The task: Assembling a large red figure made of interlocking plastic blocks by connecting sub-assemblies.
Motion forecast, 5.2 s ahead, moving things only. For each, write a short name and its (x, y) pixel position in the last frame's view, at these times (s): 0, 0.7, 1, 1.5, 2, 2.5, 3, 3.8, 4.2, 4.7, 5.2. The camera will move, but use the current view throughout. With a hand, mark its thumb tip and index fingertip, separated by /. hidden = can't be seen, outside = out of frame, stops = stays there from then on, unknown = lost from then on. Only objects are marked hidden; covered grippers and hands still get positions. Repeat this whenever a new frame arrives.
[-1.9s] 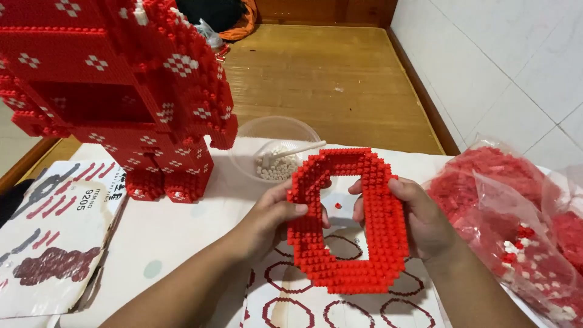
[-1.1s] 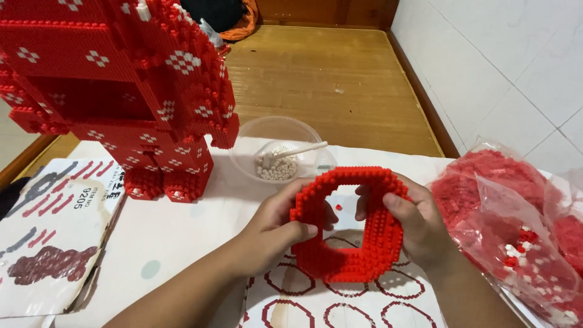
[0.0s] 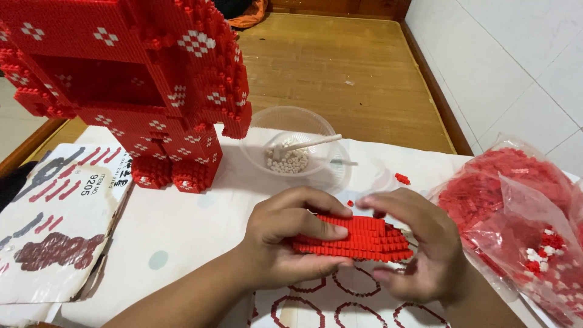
red block ring sub-assembly: (351, 238) (349, 242) (350, 243) (354, 241) (355, 239) (357, 244) (361, 245) (363, 236) (360, 246) stops
left hand: (346, 269)/(338, 236) (354, 282)/(335, 235) (353, 277)/(338, 246) (353, 274)/(340, 246) (353, 265)/(349, 245) (353, 275)/(345, 253) (362, 276)/(369, 220) (332, 260)/(352, 214) (356, 287)/(369, 232) (347, 286)/(363, 226) (352, 287)/(366, 230)
right hand: (373, 271)/(370, 202) (372, 271)/(379, 246) (374, 274)/(380, 246) (365, 268)/(379, 250) (373, 262)/(385, 242) (366, 276)/(374, 253) (370, 272)/(375, 247) (389, 228)/(381, 212) (372, 242)/(369, 220) (385, 282)/(370, 249) (390, 279)/(371, 252)

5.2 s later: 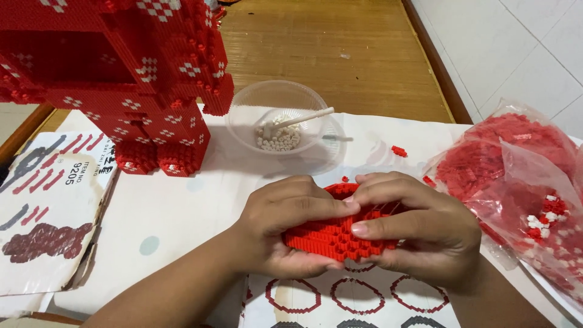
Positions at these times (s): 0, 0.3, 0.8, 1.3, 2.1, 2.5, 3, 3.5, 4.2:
red block ring sub-assembly: (343, 228) (343, 229) (341, 222) (342, 206) (338, 215) (341, 215) (348, 196) (340, 200) (353, 210)
left hand: (337, 267)/(352, 208) (338, 264)/(354, 209) (345, 264)/(343, 203) (329, 252)/(347, 185) (341, 241)/(336, 197) (338, 248)/(332, 196) (332, 224)/(324, 180) (334, 230)/(312, 201) (321, 229)/(316, 199)
right hand: (378, 257)/(359, 230) (375, 257)/(359, 231) (347, 258)/(348, 212) (365, 229)/(358, 185) (351, 240)/(342, 190) (348, 243)/(344, 186) (376, 220)/(385, 193) (371, 226)/(377, 204) (384, 241)/(378, 193)

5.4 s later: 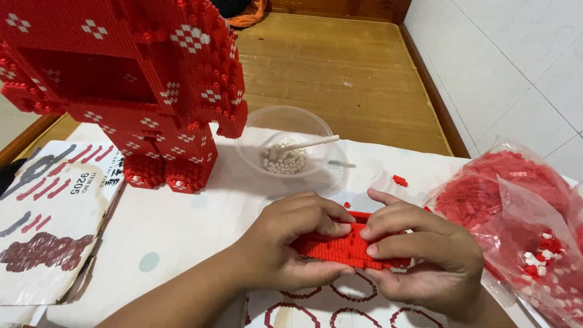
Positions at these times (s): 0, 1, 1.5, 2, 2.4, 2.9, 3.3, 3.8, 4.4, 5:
red block ring sub-assembly: (350, 243) (357, 249) (353, 242) (355, 238) (357, 236) (351, 240) (350, 240) (349, 237) (339, 237) (344, 240)
left hand: (348, 276)/(335, 237) (351, 288)/(365, 224) (346, 279)/(356, 219) (347, 277)/(355, 220) (335, 271)/(357, 213) (338, 278)/(347, 227) (338, 280)/(341, 230) (302, 257)/(344, 219) (332, 269)/(338, 216) (338, 281)/(333, 220)
right hand: (366, 269)/(372, 254) (373, 287)/(382, 252) (370, 274)/(372, 250) (369, 278)/(371, 245) (375, 279)/(372, 243) (364, 293)/(362, 250) (366, 284)/(364, 249) (385, 256)/(367, 221) (371, 272)/(370, 245) (361, 270)/(365, 219)

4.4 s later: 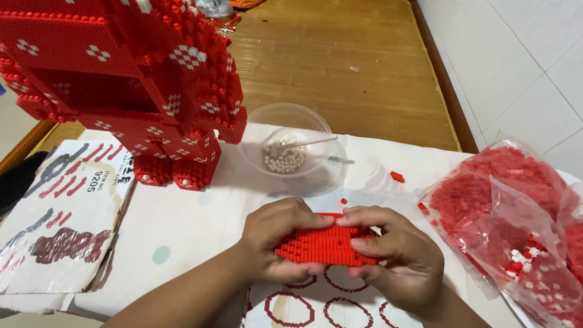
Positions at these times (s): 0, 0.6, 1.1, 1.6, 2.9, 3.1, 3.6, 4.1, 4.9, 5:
red block ring sub-assembly: (328, 241) (332, 244) (330, 241) (340, 233) (343, 213) (337, 227) stops
left hand: (320, 271)/(328, 221) (324, 283)/(322, 227) (329, 283)/(319, 236) (329, 278)/(322, 224) (300, 235)/(314, 192) (318, 261)/(320, 208) (322, 259)/(322, 208) (329, 260)/(328, 210) (333, 256)/(333, 210) (328, 258)/(331, 209)
right hand: (356, 273)/(356, 249) (348, 271)/(352, 226) (348, 273)/(358, 251) (366, 260)/(381, 225) (411, 225)/(419, 215) (371, 258)/(384, 224) (367, 252)/(379, 232) (354, 253)/(361, 232) (347, 255)/(351, 234) (345, 269)/(355, 217)

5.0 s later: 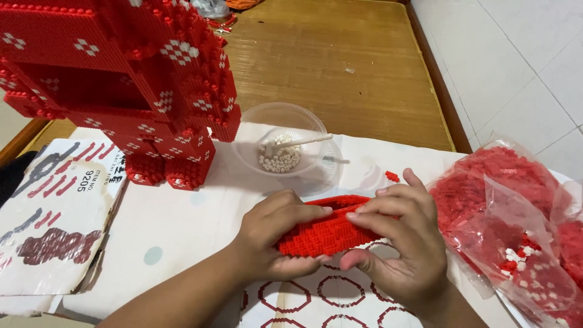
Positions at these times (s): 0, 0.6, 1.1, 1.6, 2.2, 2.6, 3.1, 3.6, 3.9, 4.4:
red block ring sub-assembly: (330, 227) (330, 227) (344, 227) (344, 235) (341, 219) (338, 217) (335, 216) (338, 220) (340, 223) (340, 230)
left hand: (324, 258)/(327, 208) (330, 262)/(328, 212) (319, 236)/(323, 212) (323, 244)/(328, 222) (323, 262)/(332, 198) (336, 258)/(339, 199) (336, 253)/(340, 196) (337, 257)/(340, 200) (328, 266)/(335, 204) (324, 275)/(328, 220)
right hand: (342, 269)/(352, 216) (342, 252)/(341, 229) (384, 223)/(394, 204) (373, 267)/(373, 237) (391, 237)/(393, 206) (369, 246)/(359, 219) (364, 233)/(361, 218) (363, 225)/(360, 225) (375, 258)/(383, 189) (377, 252)/(381, 229)

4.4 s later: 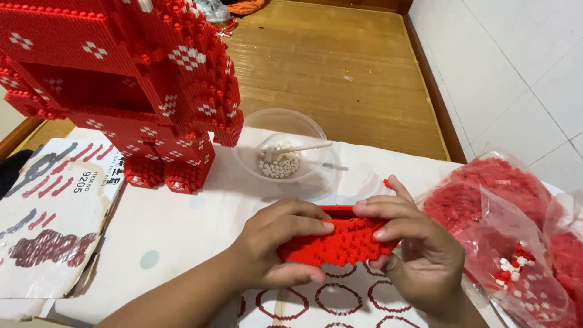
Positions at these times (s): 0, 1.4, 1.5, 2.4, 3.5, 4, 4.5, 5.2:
red block ring sub-assembly: (339, 237) (336, 227) (336, 228) (332, 235) (342, 233) (342, 235) (340, 223) (355, 209)
left hand: (323, 282)/(328, 227) (333, 265)/(317, 240) (334, 266)/(321, 239) (330, 261)/(329, 226) (328, 257)/(327, 224) (328, 264)/(327, 236) (292, 210)/(307, 194) (298, 210)/(339, 196)
right hand: (376, 260)/(380, 237) (355, 251)/(365, 240) (364, 251)/(369, 238) (354, 259)/(356, 239) (360, 249)/(365, 227) (363, 260)/(365, 235) (365, 214)/(363, 216) (415, 213)/(357, 198)

